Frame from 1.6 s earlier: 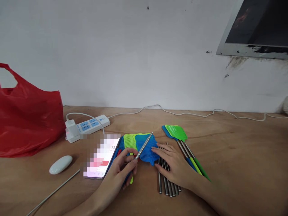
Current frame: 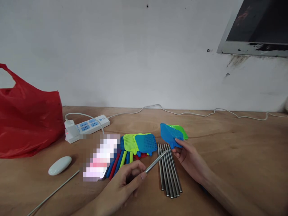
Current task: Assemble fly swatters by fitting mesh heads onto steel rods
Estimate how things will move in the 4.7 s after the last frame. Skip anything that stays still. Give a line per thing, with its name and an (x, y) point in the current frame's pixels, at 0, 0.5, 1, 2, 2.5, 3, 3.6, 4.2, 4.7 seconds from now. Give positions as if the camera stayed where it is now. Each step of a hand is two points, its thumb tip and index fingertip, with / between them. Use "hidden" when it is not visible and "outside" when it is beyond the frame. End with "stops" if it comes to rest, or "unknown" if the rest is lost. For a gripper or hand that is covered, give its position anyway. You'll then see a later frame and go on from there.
blue mesh swatter head: (171, 134) (175, 134) (177, 135) (176, 135) (181, 139) (189, 131) (188, 132) (180, 140) (186, 136)
left hand: (149, 172)/(145, 178) (148, 170)/(144, 179) (148, 171)/(144, 179) (151, 171)/(146, 181) (152, 176)/(145, 185) (151, 175)/(143, 185) (148, 180)/(148, 181) (145, 179)/(144, 174) (147, 177)/(147, 181)
right hand: (175, 139)/(178, 141) (175, 142)/(174, 141) (173, 145)/(174, 146) (168, 152)/(168, 154) (165, 155)/(167, 159) (173, 146)/(176, 150) (181, 138)/(182, 143) (170, 149)/(169, 157) (179, 142)/(176, 151)

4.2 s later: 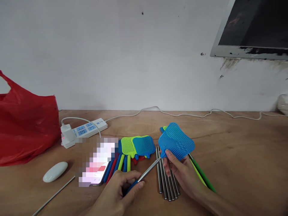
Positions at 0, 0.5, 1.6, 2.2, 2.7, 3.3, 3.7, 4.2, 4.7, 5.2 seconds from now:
steel rod with blue handle: (148, 170) (154, 167) (181, 163) (185, 165) (195, 186) stops
blue mesh swatter head: (176, 142) (181, 138) (165, 125) (168, 130) (168, 134) stops
lime green handle grip: (129, 163) (129, 163) (129, 163) (129, 163) (129, 163) (129, 163) (128, 169) (134, 175) (137, 171) (136, 175)
steel rod: (176, 182) (176, 182) (176, 182) (176, 182) (176, 182) (176, 182) (173, 172) (175, 172) (177, 171) (159, 157)
left hand: (142, 182)/(141, 178) (144, 181)/(144, 185) (141, 172)/(144, 182) (143, 179)/(144, 193) (137, 169)/(139, 179) (133, 169)/(132, 153) (136, 170)/(131, 157) (137, 174)/(146, 165) (136, 177)/(146, 166) (140, 177)/(143, 182)
right hand: (166, 152)/(166, 159) (175, 144)/(173, 153) (169, 139)/(175, 148) (174, 141)/(178, 148) (172, 146)/(172, 148) (170, 154)/(174, 159) (171, 157)/(175, 163) (172, 158)/(175, 163) (171, 155)/(178, 159) (169, 145)/(168, 149)

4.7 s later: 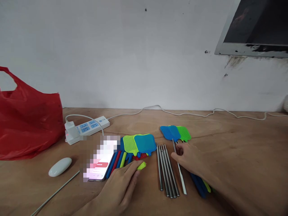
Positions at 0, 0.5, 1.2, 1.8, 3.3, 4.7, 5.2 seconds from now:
lime green handle grip: (141, 167) (140, 171) (141, 172) (137, 172) (134, 182) (157, 196) (164, 198)
steel rod: (180, 169) (164, 155) (161, 161) (156, 161) (159, 159) (168, 161) (170, 163)
left hand: (138, 174)/(149, 164) (143, 174)/(146, 179) (145, 175)/(148, 181) (143, 173)/(145, 177) (146, 176)/(143, 184) (138, 164)/(138, 151) (136, 162)/(135, 149)
right hand: (173, 153)/(180, 157) (172, 144)/(170, 147) (162, 162)/(157, 163) (167, 153)/(166, 154) (175, 142)/(171, 145) (172, 143)/(169, 149) (171, 143)/(169, 151)

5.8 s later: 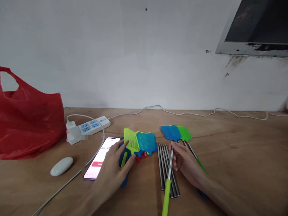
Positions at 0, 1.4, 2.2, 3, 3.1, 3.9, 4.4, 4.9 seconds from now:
lime green handle grip: (166, 197) (183, 171) (197, 193) (195, 195) (194, 195) (197, 196) (197, 197) (188, 179)
steel rod: (171, 163) (188, 153) (155, 161) (155, 161) (155, 161) (157, 167) (156, 166) (177, 147)
lime green mesh swatter head: (131, 140) (133, 142) (131, 142) (130, 142) (130, 143) (133, 153) (133, 151) (166, 124)
left hand: (132, 153)/(130, 140) (134, 149)/(133, 140) (133, 150)/(132, 142) (138, 155)/(138, 147) (138, 156)/(138, 148) (131, 148)/(133, 145) (131, 146)/(133, 140) (135, 156)/(136, 147)
right hand: (171, 142)/(170, 152) (191, 145)/(182, 154) (157, 162)/(156, 174) (156, 165)/(153, 166) (156, 167)/(153, 168) (155, 169)/(156, 178) (154, 168)/(155, 174) (172, 141)/(174, 148)

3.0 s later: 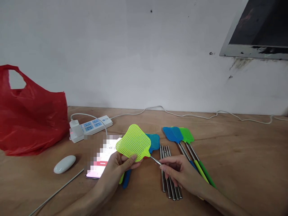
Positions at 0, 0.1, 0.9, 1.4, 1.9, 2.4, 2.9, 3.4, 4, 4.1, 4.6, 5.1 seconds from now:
lime green handle grip: (201, 198) (200, 198) (204, 199) (204, 199) (194, 182) (195, 181) (200, 192) stops
steel rod: (158, 162) (157, 162) (159, 168) (159, 167) (179, 149) (182, 149) (182, 152) hidden hidden hidden hidden hidden
lime green mesh swatter head: (134, 142) (134, 143) (136, 153) (136, 151) (169, 125) (172, 130) (172, 134) stops
blue handle grip: (126, 179) (126, 179) (126, 179) (126, 179) (126, 179) (126, 179) (126, 179) (126, 179) (137, 165) (139, 166) (142, 171) (144, 173)
steel rod: (180, 191) (180, 191) (180, 191) (180, 191) (180, 191) (180, 191) (180, 191) (180, 191) (176, 174) (176, 174) (179, 172) (184, 175)
left hand: (141, 155)/(140, 147) (141, 156)/(140, 148) (134, 148)/(135, 145) (134, 146)/(136, 140) (137, 157)/(139, 148) (140, 167)/(149, 164) (139, 166)/(145, 168) (135, 161)/(135, 158) (137, 165)/(140, 158) (138, 167)/(143, 159) (145, 173)/(151, 166) (146, 176)/(149, 175)
right hand: (159, 166)/(156, 167) (158, 167)/(155, 169) (158, 170)/(158, 179) (157, 169)/(157, 175) (175, 142)/(176, 150) (179, 146)/(177, 143) (179, 150)/(176, 147) (172, 158)/(167, 153) (174, 160)/(168, 152) (173, 160)/(168, 152) (175, 159)/(170, 151) (177, 159)/(169, 150)

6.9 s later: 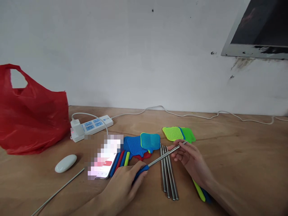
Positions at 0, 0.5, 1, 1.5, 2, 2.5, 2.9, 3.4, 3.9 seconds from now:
blue handle grip: (142, 172) (141, 173) (141, 176) (140, 179) (138, 181) (134, 184) (134, 184) (134, 184) (135, 187)
steel rod: (165, 155) (163, 157) (161, 162) (158, 166) (156, 166) (150, 167) (149, 168) (149, 167) (151, 170)
blue mesh swatter head: (151, 142) (151, 142) (151, 142) (151, 142) (151, 142) (151, 142) (150, 142) (158, 137) (160, 140)
left hand: (146, 171)/(147, 174) (146, 173)/(148, 174) (146, 176)/(147, 178) (146, 177)/(147, 180) (147, 175)/(145, 182) (145, 175)/(139, 186) (146, 174)/(137, 186) (146, 174)/(137, 187) (147, 177)/(138, 189)
right hand: (180, 142)/(176, 145) (170, 151)/(168, 152) (165, 161)/(165, 160) (169, 155)/(163, 156) (165, 156)/(164, 158) (167, 151)/(159, 144) (157, 152)/(150, 144) (170, 142)/(162, 137) (170, 142)/(170, 133)

